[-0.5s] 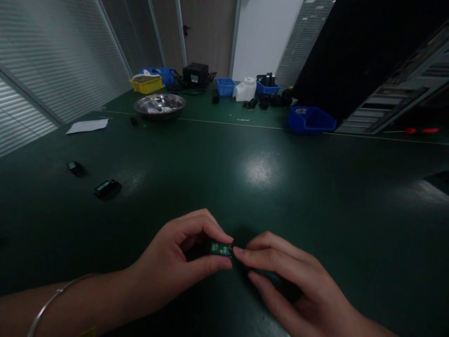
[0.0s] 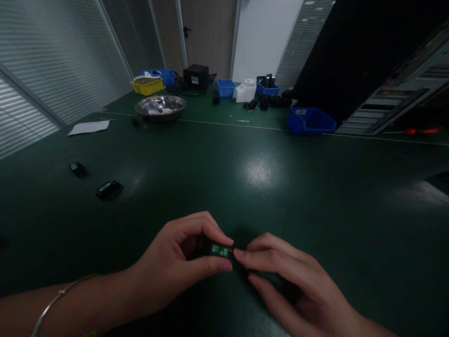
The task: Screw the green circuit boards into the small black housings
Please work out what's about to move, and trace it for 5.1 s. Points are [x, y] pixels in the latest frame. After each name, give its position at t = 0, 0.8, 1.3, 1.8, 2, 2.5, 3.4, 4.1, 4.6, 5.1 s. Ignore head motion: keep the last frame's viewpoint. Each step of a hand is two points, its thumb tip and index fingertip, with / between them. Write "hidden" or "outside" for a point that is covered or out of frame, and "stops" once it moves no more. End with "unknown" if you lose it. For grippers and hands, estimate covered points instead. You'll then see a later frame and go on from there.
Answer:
small black housing: [219, 251] [219, 252] [221, 252] [227, 248] [227, 242] [231, 242] [222, 244] [222, 240] [222, 243] [222, 244]
green circuit board: [220, 251] [220, 252] [222, 252] [228, 249] [229, 243] [228, 246] hidden [220, 246] stops
left hand: [231, 267]/[233, 250] [235, 271]/[235, 251] [237, 274]/[240, 254] [236, 273]/[230, 227] [233, 260]/[234, 228] [233, 256]/[247, 225] [229, 255]/[241, 241] [233, 254]/[232, 238] [235, 261]/[233, 241] [234, 259]/[232, 245]
right hand: [258, 280]/[232, 264] [260, 279]/[234, 262] [260, 281]/[240, 259] [261, 286]/[243, 257] [259, 286]/[241, 253] [262, 276]/[243, 252] [260, 277]/[242, 252] [261, 277]/[242, 254] [260, 278]/[240, 257] [259, 274]/[238, 259]

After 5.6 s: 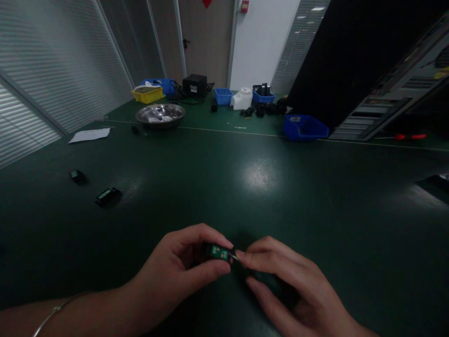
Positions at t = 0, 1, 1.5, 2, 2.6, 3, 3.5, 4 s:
small black housing: [220, 253] [220, 258] [220, 250] [222, 249] [229, 242] [223, 249] [220, 246] [221, 250]
green circuit board: [220, 253] [220, 258] [219, 251] [222, 250] [225, 245] [225, 252] [220, 247] [220, 250]
left hand: [232, 268]/[232, 253] [231, 273]/[232, 254] [231, 264]/[234, 247] [231, 262]/[220, 234] [221, 242]/[232, 234] [226, 253]/[237, 246] [227, 257]/[231, 243] [227, 260]/[232, 248]
right hand: [256, 284]/[235, 264] [254, 283]/[232, 270] [257, 282]/[238, 261] [258, 292]/[238, 262] [259, 287]/[243, 254] [257, 279]/[239, 253] [257, 280]/[236, 259] [255, 277]/[232, 260]

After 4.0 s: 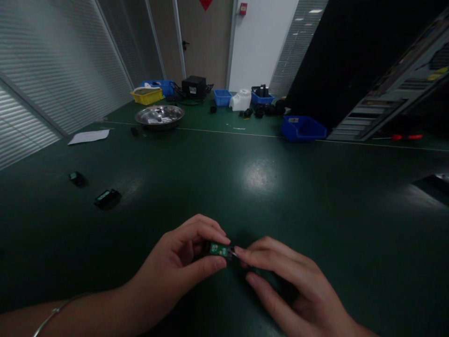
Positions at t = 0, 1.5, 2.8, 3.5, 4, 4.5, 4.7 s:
green circuit board: [219, 250] [220, 255] [220, 252] [227, 241] [220, 244] stops
dark green-handled screwdriver: [264, 277] [265, 281] [265, 282] [264, 288] [264, 272] [265, 279] [265, 279]
left hand: [226, 260]/[231, 248] [228, 270]/[231, 252] [230, 268]/[235, 254] [221, 244]/[230, 236] [223, 249]/[230, 240] [223, 252]/[233, 246] [224, 253]/[232, 247]
right hand: [254, 276]/[231, 260] [253, 282]/[231, 266] [253, 283]/[232, 269] [255, 292]/[231, 260] [256, 282]/[237, 260] [254, 282]/[233, 267] [254, 281]/[234, 269]

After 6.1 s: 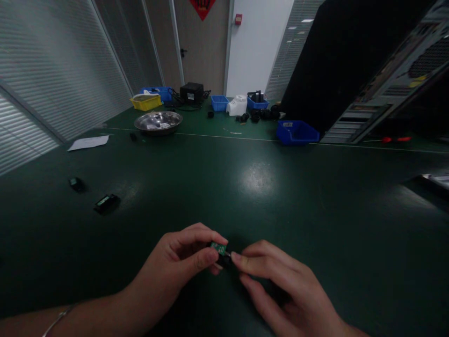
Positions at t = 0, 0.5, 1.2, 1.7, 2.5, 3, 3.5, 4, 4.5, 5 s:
small black housing: [221, 253] [212, 246] [208, 245] [231, 272] [234, 293] [233, 298] [15, 172] [40, 182] [156, 210] [233, 243]
green circuit board: [220, 249] hidden hidden [253, 279] hidden hidden hidden hidden hidden [233, 245]
dark green-handled screwdriver: [262, 281] [271, 258] [257, 274] [292, 298] [272, 317] [267, 336] [267, 321] [268, 318] [273, 293] [274, 267]
left hand: [222, 253]/[229, 249] [219, 251]/[214, 241] [216, 253]/[217, 239] [232, 275]/[229, 268] [252, 314]/[250, 294] [261, 330]/[255, 294] [43, 171]/[35, 152] [51, 184]/[41, 170] [159, 208]/[167, 193] [241, 255]/[248, 243]
right hand: [247, 280]/[226, 271] [261, 259]/[249, 237] [254, 282]/[246, 275] [259, 288]/[271, 296] [252, 314]/[248, 323] [250, 332]/[237, 335] [247, 324]/[231, 322] [245, 324]/[232, 326] [250, 297]/[240, 288] [261, 271]/[254, 251]

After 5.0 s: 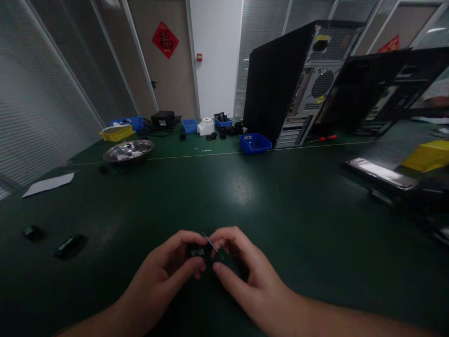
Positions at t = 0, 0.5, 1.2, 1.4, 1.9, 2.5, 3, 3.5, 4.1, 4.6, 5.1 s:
small black housing: [197, 251] [191, 239] [191, 243] [191, 244] [190, 243] [189, 241] [188, 241] [188, 241] [188, 246] [188, 244] [188, 242]
green circuit board: [198, 252] [190, 239] stops
left hand: [205, 259]/[211, 247] [196, 245]/[201, 236] [195, 247]/[200, 239] [195, 247]/[201, 240] [196, 247]/[201, 240] [197, 246]/[202, 238] [196, 245]/[201, 238] [197, 247]/[200, 239] [197, 249]/[198, 243] [197, 250]/[199, 240] [198, 249]/[194, 238]
right hand: [218, 267]/[210, 251] [215, 269]/[201, 247] [217, 266]/[198, 250] [217, 268]/[198, 252] [215, 269]/[199, 251] [214, 268]/[197, 248] [213, 266]/[197, 248] [215, 265]/[197, 248] [215, 271]/[195, 253] [216, 269]/[197, 250] [216, 269]/[196, 249]

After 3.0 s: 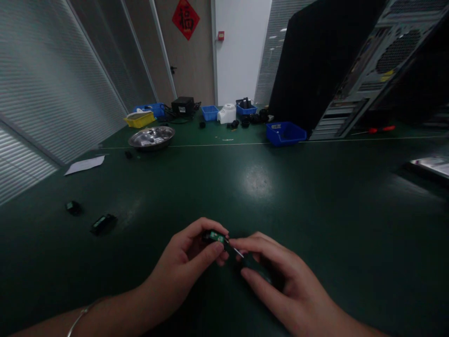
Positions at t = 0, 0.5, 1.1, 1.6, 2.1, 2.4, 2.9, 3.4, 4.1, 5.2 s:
dark green-handled screwdriver: [252, 264] [250, 264] [254, 271] [254, 268] [254, 269] [254, 269] [253, 266] [252, 266] [254, 270] [255, 273]
left hand: [225, 244]/[229, 237] [226, 247]/[228, 237] [228, 251]/[228, 243] [226, 250]/[228, 239] [227, 250]/[223, 236] [229, 253]/[223, 243] [224, 244]/[223, 228] [219, 246]/[226, 219] [217, 241]/[228, 232] [217, 244]/[227, 243]
right hand: [244, 270]/[226, 248] [245, 269]/[226, 248] [247, 277]/[227, 257] [247, 274]/[229, 253] [248, 275]/[228, 252] [248, 275]/[228, 253] [247, 270]/[229, 249] [246, 272]/[230, 249] [248, 273]/[230, 255] [249, 278]/[227, 259]

